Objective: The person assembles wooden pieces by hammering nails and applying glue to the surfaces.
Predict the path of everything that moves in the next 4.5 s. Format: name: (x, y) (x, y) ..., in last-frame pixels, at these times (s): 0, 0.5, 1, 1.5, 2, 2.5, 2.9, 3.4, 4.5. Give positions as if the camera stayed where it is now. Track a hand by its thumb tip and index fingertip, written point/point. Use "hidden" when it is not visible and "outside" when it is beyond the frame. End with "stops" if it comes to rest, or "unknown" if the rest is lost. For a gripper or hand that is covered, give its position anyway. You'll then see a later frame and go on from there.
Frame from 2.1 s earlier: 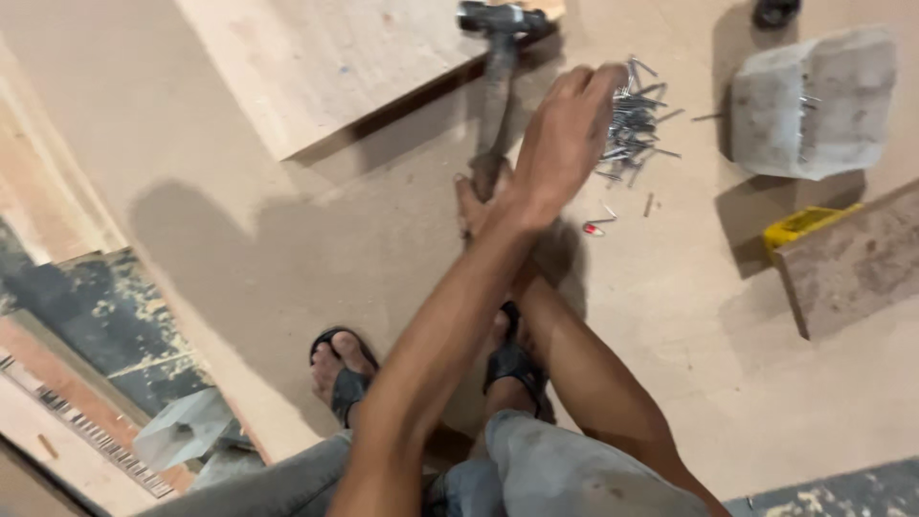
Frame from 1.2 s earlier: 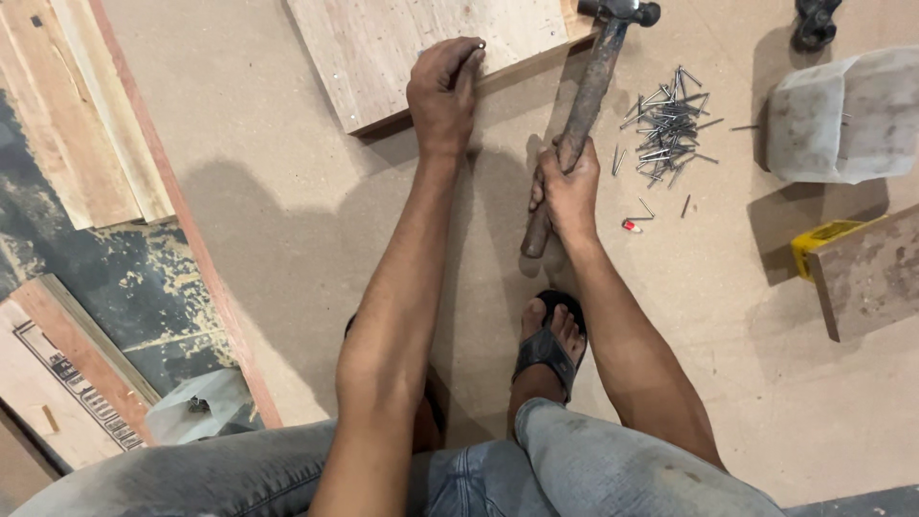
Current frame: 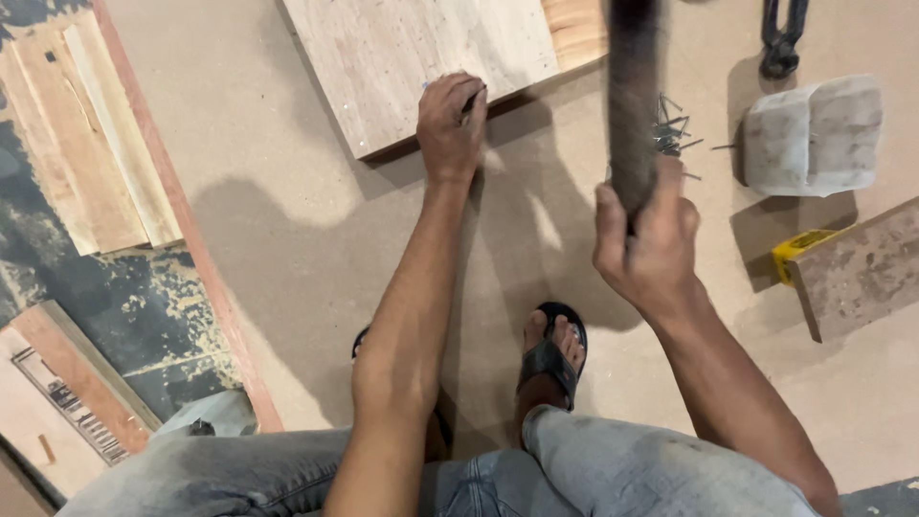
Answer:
ball-peen hammer with wooden handle: (632, 93) (752, 90) (808, 80) (613, 117) (548, 133) (584, 108) (568, 106) (549, 129) (558, 106)
left hand: (482, 91)/(477, 84) (483, 109)/(476, 82) (478, 164)/(474, 124) (480, 165)/(478, 130) (478, 161)/(479, 141) (479, 164)/(480, 145) (476, 160)/(474, 133) (470, 151)/(468, 123) (639, 126)/(634, 111)
right hand: (599, 190)/(626, 161) (634, 180)/(647, 170) (632, 160)/(629, 172) (587, 166)/(605, 142) (564, 174)/(575, 160) (587, 172)/(599, 161) (572, 172)/(588, 154) (550, 171)/(567, 157) (535, 162)/(544, 162)

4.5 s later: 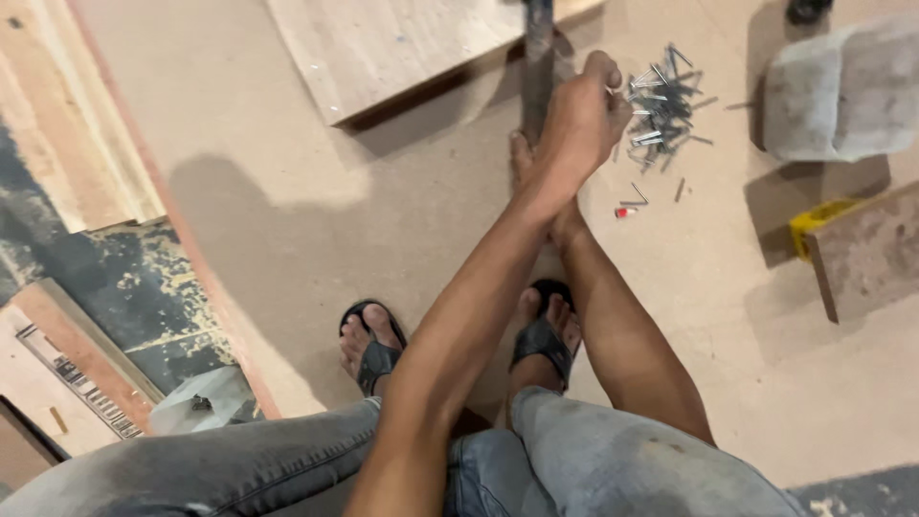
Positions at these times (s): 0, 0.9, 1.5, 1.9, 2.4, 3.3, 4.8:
ball-peen hammer with wooden handle: (536, 86) (545, 93) (507, 97) (473, 118) (482, 117) (473, 121) (565, 42)
steel nail: (615, 90) (406, 66) (403, 72) (404, 77) (405, 81) hidden hidden
left hand: (614, 104)/(609, 89) (406, 73)/(403, 69) (404, 82)/(395, 76) (406, 85)/(396, 79) (406, 82)/(397, 79) (420, 153)/(408, 107) (422, 149)/(411, 116)
right hand: (514, 145)/(523, 144) (519, 131)/(530, 133) (518, 146)/(533, 128) (497, 167)/(514, 144) (501, 163)/(521, 143) (499, 161)/(514, 146) (534, 149)/(552, 134)

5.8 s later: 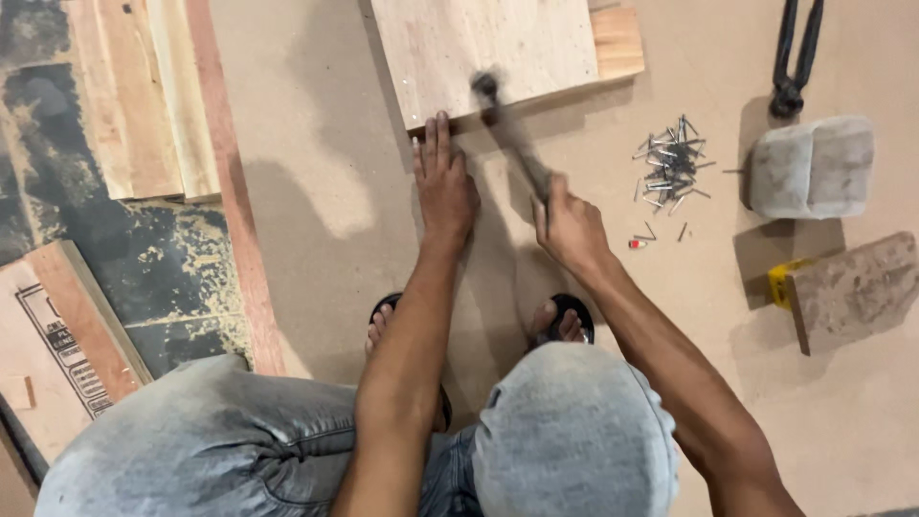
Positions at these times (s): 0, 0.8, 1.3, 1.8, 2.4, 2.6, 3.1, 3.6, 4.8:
ball-peen hammer with wooden handle: (527, 162) (659, 74) (653, 87) (669, 105) (489, 42) (488, 51) (471, 18) (488, 0) (463, 74)
steel nail: hidden hidden hidden hidden (378, 21) (392, 12) (391, 20) (393, 19) (406, 26)
left hand: (458, 171)/(461, 152) (501, 141)/(504, 110) (604, 115)/(605, 116) (599, 185)/(610, 172) (393, 39)/(388, 30) (401, 29)/(396, 22) (401, 36)/(396, 29) (405, 35)/(399, 31) (431, 140)/(416, 92)
right hand: (538, 191)/(555, 171) (646, 116)/(669, 84) (636, 87)/(660, 81) (638, 115)/(656, 104) (472, 94)/(481, 80) (472, 101)/(480, 94) (474, 76)/(489, 52) (476, 78)/(495, 58) (474, 112)/(490, 94)

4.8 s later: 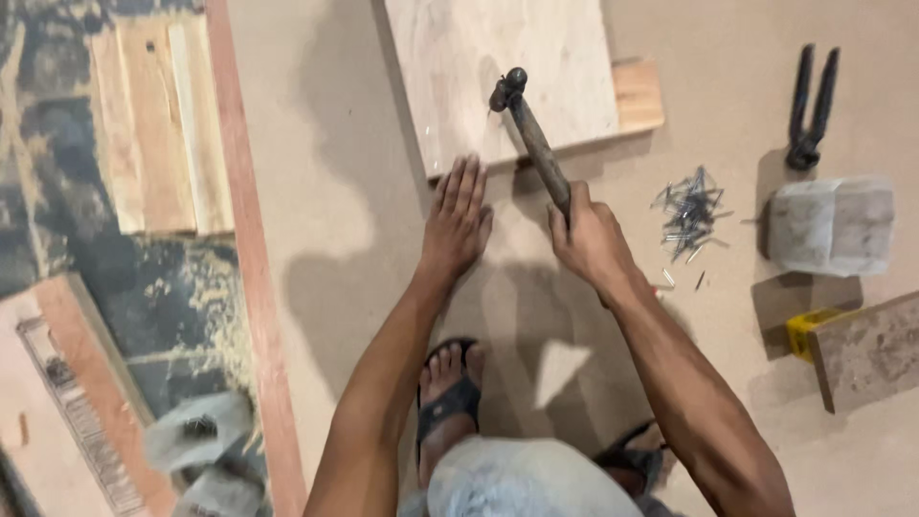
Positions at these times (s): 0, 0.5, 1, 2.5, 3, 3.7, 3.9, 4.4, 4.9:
ball-peen hammer with wooden handle: (546, 165) (538, 157) (591, 133) (531, 165) (566, 135) (523, 177) (525, 173) (566, 185) (564, 185)
left hand: (491, 211)/(484, 167) (486, 209)/(479, 162) (488, 210)/(484, 165) (489, 211)/(476, 175) (492, 213)/(476, 175) (488, 218)/(477, 184) (481, 217)/(476, 186) (634, 211)/(639, 204) (660, 218)/(668, 208)
right hand: (555, 203)/(571, 186) (546, 192)/(560, 179) (570, 195)/(590, 177) (543, 199)/(556, 180) (556, 191)/(571, 173) (535, 211)/(548, 204) (530, 211)/(544, 202) (545, 211)/(560, 202) (543, 214)/(548, 212)

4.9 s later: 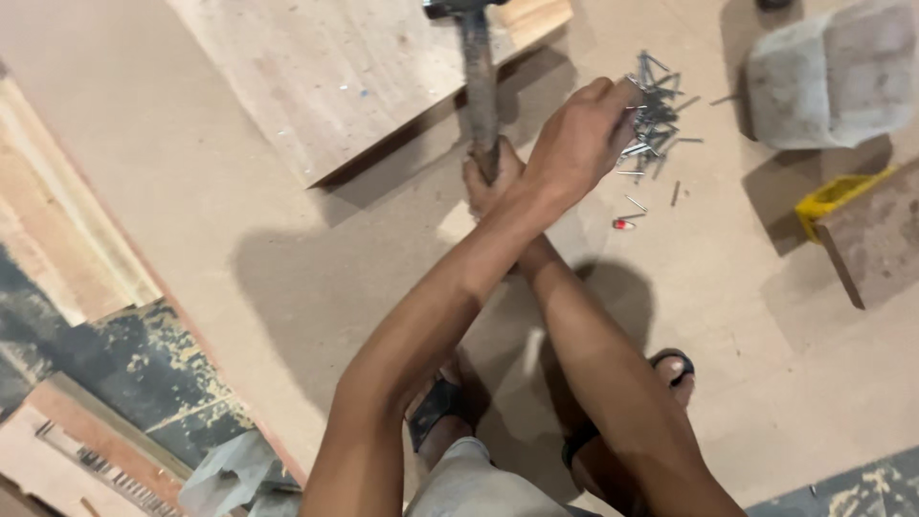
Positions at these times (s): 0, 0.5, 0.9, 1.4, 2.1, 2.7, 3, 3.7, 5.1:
ball-peen hammer with wooden handle: (482, 115) (505, 107) (514, 102) (496, 49) (487, 82) (493, 53) (750, 30) (495, 81) (468, 98)
steel nail: (632, 109) (375, 35) (373, 27) (369, 27) (372, 41) hidden hidden hidden hidden
left hand: (614, 121)/(622, 102) (373, 41)/(371, 29) (373, 35)/(369, 26) (371, 37)/(366, 30) (393, 153)/(370, 111) (382, 159)/(365, 109) (383, 163)/(366, 110) (387, 163)/(369, 113) (373, 165)/(358, 115)
right hand: (466, 162)/(474, 156) (464, 158)/(471, 158) (468, 157)/(477, 155) (464, 137)/(484, 108) (458, 155)/(478, 129) (464, 131)/(495, 108) (470, 135)/(478, 118) (467, 161)/(486, 138) (431, 165)/(442, 152)

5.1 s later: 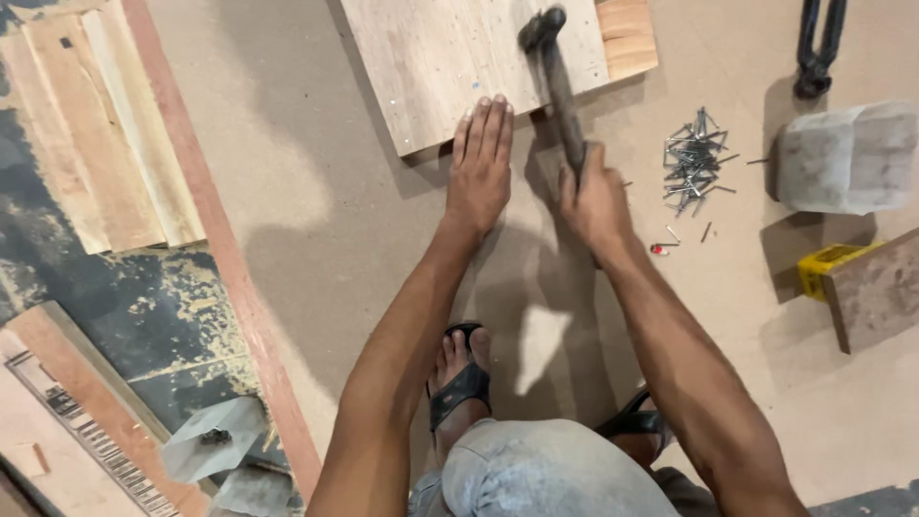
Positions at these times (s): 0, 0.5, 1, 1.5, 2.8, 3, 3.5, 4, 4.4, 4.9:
ball-peen hammer with wooden handle: (567, 122) (568, 119) (604, 159) (704, 200) (709, 163) stops
plywood panel with attached wood strip: (474, 57) (474, 57) (474, 57) (474, 57) (474, 57) (474, 57) (474, 57) (474, 57) (434, 19) outside
left hand: (493, 153)/(505, 105) (496, 155)/(506, 105) (493, 152)/(513, 97) (548, 127)/(533, 47) (425, 173)/(383, 97) (418, 168)/(387, 99) (597, 90)/(590, 24) (480, 134)/(446, 58) (352, 122)/(299, 90) unknown
right hand: (570, 156)/(583, 147) (570, 160)/(585, 149) (571, 187)/(594, 175) (648, 224)/(673, 219) (654, 176)/(699, 148) (579, 126)/(633, 64) (622, 101)/(622, 36) (634, 97)/(631, 27) (604, 18)/outside (509, 41)/outside

